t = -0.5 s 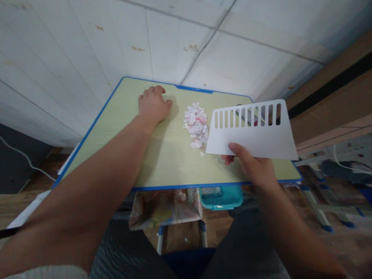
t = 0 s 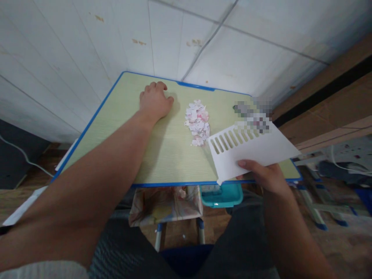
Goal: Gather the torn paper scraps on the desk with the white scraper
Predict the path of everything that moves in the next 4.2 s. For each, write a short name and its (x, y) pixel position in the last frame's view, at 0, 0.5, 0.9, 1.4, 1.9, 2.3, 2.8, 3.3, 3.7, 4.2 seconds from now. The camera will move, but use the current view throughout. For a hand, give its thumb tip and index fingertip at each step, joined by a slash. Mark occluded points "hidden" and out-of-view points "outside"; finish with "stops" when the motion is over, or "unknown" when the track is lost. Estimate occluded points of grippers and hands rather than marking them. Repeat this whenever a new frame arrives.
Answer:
white slotted plastic scraper: (251, 148) (249, 139) (247, 132) (235, 151) (242, 141) (247, 125) (242, 133) (256, 141) (266, 143) (267, 151)
left hand: (177, 102)/(171, 93) (169, 99)/(167, 91) (169, 100)/(167, 91) (173, 100)/(167, 92) (171, 100)/(169, 88) (170, 100)/(169, 89) (170, 100)/(169, 90) (177, 97)/(168, 88) (184, 93)/(168, 89) (182, 91)/(167, 88)

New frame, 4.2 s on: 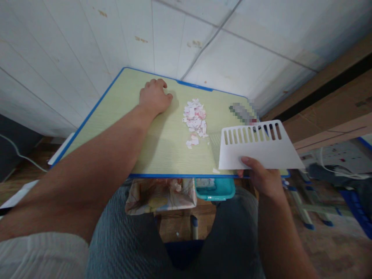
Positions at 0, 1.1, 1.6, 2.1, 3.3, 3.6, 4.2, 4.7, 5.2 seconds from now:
white slotted plastic scraper: (258, 148) (228, 133) (239, 143) (240, 144) (243, 144) (240, 144) (226, 143) (233, 129) (239, 134)
left hand: (182, 89)/(167, 86) (170, 96)/(169, 88) (177, 96)/(169, 85) (179, 92)/(168, 85) (180, 91)/(168, 86) (184, 93)/(168, 86) (180, 94)/(170, 86) (172, 96)/(170, 86) (170, 95)/(169, 87)
right hand: (239, 157)/(243, 168) (210, 144)/(215, 156) (219, 155)/(225, 158) (224, 155)/(230, 160) (226, 155)/(231, 162) (222, 154)/(229, 160) (207, 155)/(216, 170) (211, 139)/(214, 150) (214, 144)/(217, 158)

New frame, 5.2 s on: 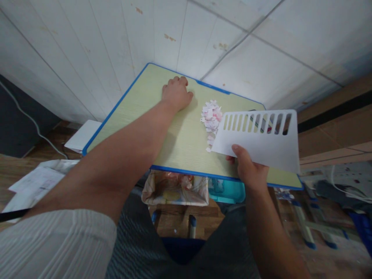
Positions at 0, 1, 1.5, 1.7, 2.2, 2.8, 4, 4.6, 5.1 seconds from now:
white slotted plastic scraper: (259, 139) (268, 150) (265, 152) (269, 151) (268, 147) (262, 146) (274, 151) (270, 155) (276, 167)
left hand: (188, 94)/(188, 86) (195, 93)/(188, 85) (191, 93)/(187, 84) (192, 94)/(188, 85) (201, 94)/(190, 83) (197, 94)/(189, 84) (190, 93)/(188, 86) stops
right hand: (230, 146)/(232, 160) (246, 160)/(253, 170) (248, 161)/(253, 169) (250, 160)/(254, 169) (249, 154)/(252, 163) (240, 152)/(243, 164) (246, 158)/(252, 165) (249, 162)/(254, 166) (259, 173)/(264, 182)

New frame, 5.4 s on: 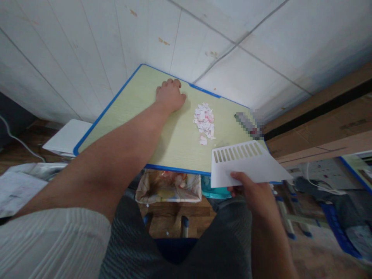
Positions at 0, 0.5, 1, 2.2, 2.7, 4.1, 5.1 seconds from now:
white slotted plastic scraper: (245, 165) (246, 135) (241, 133) (254, 142) (253, 149) (259, 144) (260, 144)
right hand: (231, 171)/(234, 184) (226, 142)/(225, 152) (221, 140)/(221, 153) (233, 149)/(238, 163) (235, 158)/(241, 165) (238, 151)/(242, 157) (238, 152)/(242, 159)

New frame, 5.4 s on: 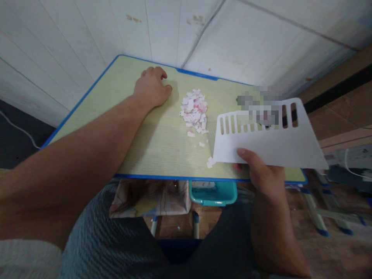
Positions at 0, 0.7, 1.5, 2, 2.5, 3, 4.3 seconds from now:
small white paper scrap: (210, 163) (213, 171) hidden hidden hidden hidden hidden
small white paper scrap: hidden hidden (214, 152) (215, 163) (212, 161) (210, 157) (213, 157)
left hand: (166, 87)/(166, 79) (167, 87)/(167, 79) (168, 88)/(167, 78) (174, 84)/(166, 73) (174, 84)/(167, 74) (196, 107)/(193, 93) (210, 152)/(221, 121)

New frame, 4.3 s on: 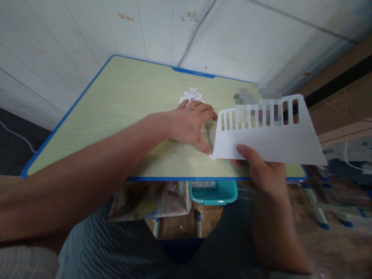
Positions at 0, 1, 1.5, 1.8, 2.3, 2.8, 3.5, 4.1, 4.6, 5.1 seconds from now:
white slotted plastic scraper: (266, 133) (269, 134) (262, 132) (263, 131) (267, 131) (263, 133) (253, 141) (266, 133) (277, 139) (221, 129)
small white paper scrap: (212, 157) (209, 149) (208, 151) (208, 151) (208, 151) (208, 151) (212, 176) hidden hidden hidden
left hand: (209, 151)/(219, 119) (209, 146)/(214, 115) (204, 143)/(211, 113) (209, 143)/(214, 117) (207, 134)/(213, 111) (188, 90)/(185, 76) (177, 82)/(168, 73) (164, 75)/(151, 69) (169, 82)/(153, 69) (164, 80)/(156, 73)
right hand: (235, 144)/(242, 161) (238, 144)/(245, 157) (234, 142)/(235, 159) (233, 141)/(236, 159) (238, 142)/(241, 155) (233, 147)/(241, 160) (227, 154)/(237, 163) (242, 143)/(247, 152) (249, 142)/(251, 150) (196, 140)/(202, 154)

